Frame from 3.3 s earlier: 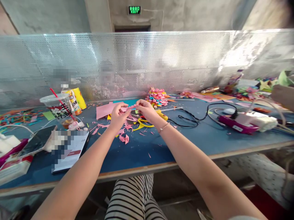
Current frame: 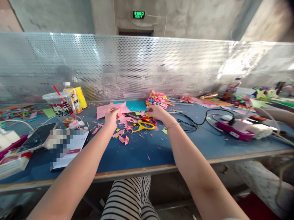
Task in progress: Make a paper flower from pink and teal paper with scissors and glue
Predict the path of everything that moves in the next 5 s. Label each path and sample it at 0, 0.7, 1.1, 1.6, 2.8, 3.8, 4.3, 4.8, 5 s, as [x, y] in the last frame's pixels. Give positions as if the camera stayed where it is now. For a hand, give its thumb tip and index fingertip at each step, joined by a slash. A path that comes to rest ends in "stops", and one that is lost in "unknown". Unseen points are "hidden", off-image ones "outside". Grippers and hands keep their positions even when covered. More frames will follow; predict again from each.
yellow hot glue gun: [150, 113] [153, 107] [147, 100] [145, 101] [146, 100] [161, 118] stops
long pink fringed paper strip: [121, 116] [124, 111] [125, 112] [126, 111] [126, 111] [120, 115] [121, 116] [123, 115] [123, 114]
curled pink paper strip: [123, 140] [123, 140] [123, 140] [123, 140] [123, 140] [125, 140] [127, 129] [138, 110] [138, 110]
right hand: [147, 116]/[148, 116] [156, 112]/[154, 112] [146, 106]/[151, 101] [146, 105]/[149, 100] [148, 105]/[150, 100] [129, 141]/[125, 140] [132, 130]/[129, 129] [137, 110]/[136, 110] [137, 112]/[139, 104]

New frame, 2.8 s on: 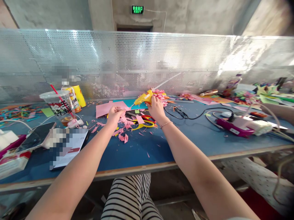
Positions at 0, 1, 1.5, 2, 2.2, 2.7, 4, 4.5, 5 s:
yellow hot glue gun: [145, 98] [161, 115] stops
long pink fringed paper strip: [125, 109] [119, 113] [120, 114] [122, 113] [122, 112] [124, 110] [127, 110] stops
curled pink paper strip: [123, 138] [124, 139] [127, 128] [137, 108] [138, 108] [136, 107] stops
left hand: [125, 110]/[120, 108] [119, 108]/[114, 107] [119, 108]/[115, 108] [121, 109]/[118, 108] [123, 109]/[119, 108] [124, 110]/[122, 109] [126, 110]/[122, 108] stops
right hand: [147, 103]/[149, 98] [129, 139]/[124, 138] [131, 129]/[128, 127] [136, 108]/[136, 108] [136, 110]/[138, 102] [137, 108]/[136, 104] [136, 109]/[138, 105] [136, 107]/[137, 105] [135, 106]/[137, 103]

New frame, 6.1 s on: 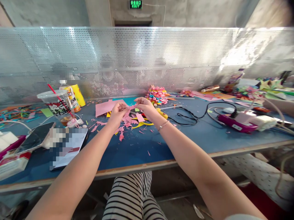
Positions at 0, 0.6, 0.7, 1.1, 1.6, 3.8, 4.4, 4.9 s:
yellow hot glue gun: [161, 113] [161, 113] [161, 113] [161, 113] [161, 113] [149, 94] [143, 96] [142, 96]
long pink fringed paper strip: [128, 109] [128, 109] [128, 109] [128, 108] [127, 105] [119, 113] [121, 113] [122, 113]
left hand: [130, 108]/[125, 106] [130, 108]/[125, 106] [130, 108]/[125, 106] [128, 109]/[124, 106] [125, 108]/[121, 106] [119, 105]/[118, 107] [121, 106]/[119, 108] [121, 106]/[120, 108]
right hand: [136, 106]/[135, 101] [136, 106]/[135, 101] [135, 106]/[135, 101] [136, 105]/[135, 101] [135, 104]/[138, 104] [148, 101]/[152, 98] [143, 102]/[147, 96] [144, 102]/[146, 96]

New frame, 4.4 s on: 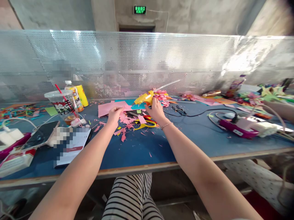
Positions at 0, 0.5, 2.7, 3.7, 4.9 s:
yellow hot glue gun: [145, 98] [145, 98] [162, 114] stops
long pink fringed paper strip: [124, 114] [124, 114] [125, 118] [117, 112] [128, 107]
short pink paper strip: [130, 126] [130, 126] [130, 126] [128, 126] [135, 106]
left hand: [124, 108]/[122, 110] [124, 107]/[123, 109] [125, 109]/[125, 111] [117, 105]/[115, 107] unknown
right hand: [146, 105]/[150, 99] [146, 105]/[149, 99] [80, 202]/[68, 180] [131, 125]/[129, 126] [136, 107]/[139, 107]

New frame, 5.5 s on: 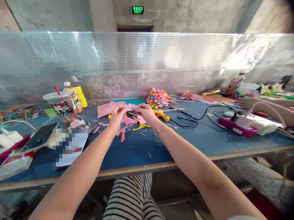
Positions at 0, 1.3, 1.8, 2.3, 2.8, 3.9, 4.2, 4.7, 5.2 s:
left hand: [127, 108]/[125, 109] [130, 108]/[127, 109] [130, 108]/[128, 109] [131, 108]/[129, 109] [131, 108]/[129, 109] [127, 107]/[124, 108] [126, 107]/[123, 110] [124, 106]/[121, 109] [119, 105]/[117, 108]
right hand: [135, 108]/[138, 108] [137, 105]/[141, 107] [136, 107]/[140, 106] [137, 108]/[141, 106] [137, 108]/[141, 107] [137, 106]/[141, 105] [138, 104]/[141, 105] [135, 109]/[138, 106] [138, 107]/[141, 104]

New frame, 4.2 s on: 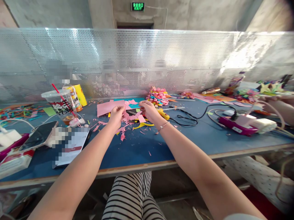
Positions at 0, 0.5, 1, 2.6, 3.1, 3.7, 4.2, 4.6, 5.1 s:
yellow hot glue gun: [162, 113] [162, 113] [162, 113] hidden hidden [140, 110] [139, 111] [139, 110] [152, 104]
long pink fringed paper strip: [130, 103] [128, 108] [129, 109] [134, 134] stops
left hand: [126, 105]/[123, 108] [124, 104]/[121, 107] [118, 103]/[116, 107] [132, 124]/[132, 120] [131, 123]/[130, 119] [131, 125]/[129, 119] [132, 125]/[129, 119] [131, 125]/[129, 119] [125, 125]/[123, 124]
right hand: [138, 103]/[141, 104] [135, 108]/[138, 105] [138, 106]/[141, 102] unknown

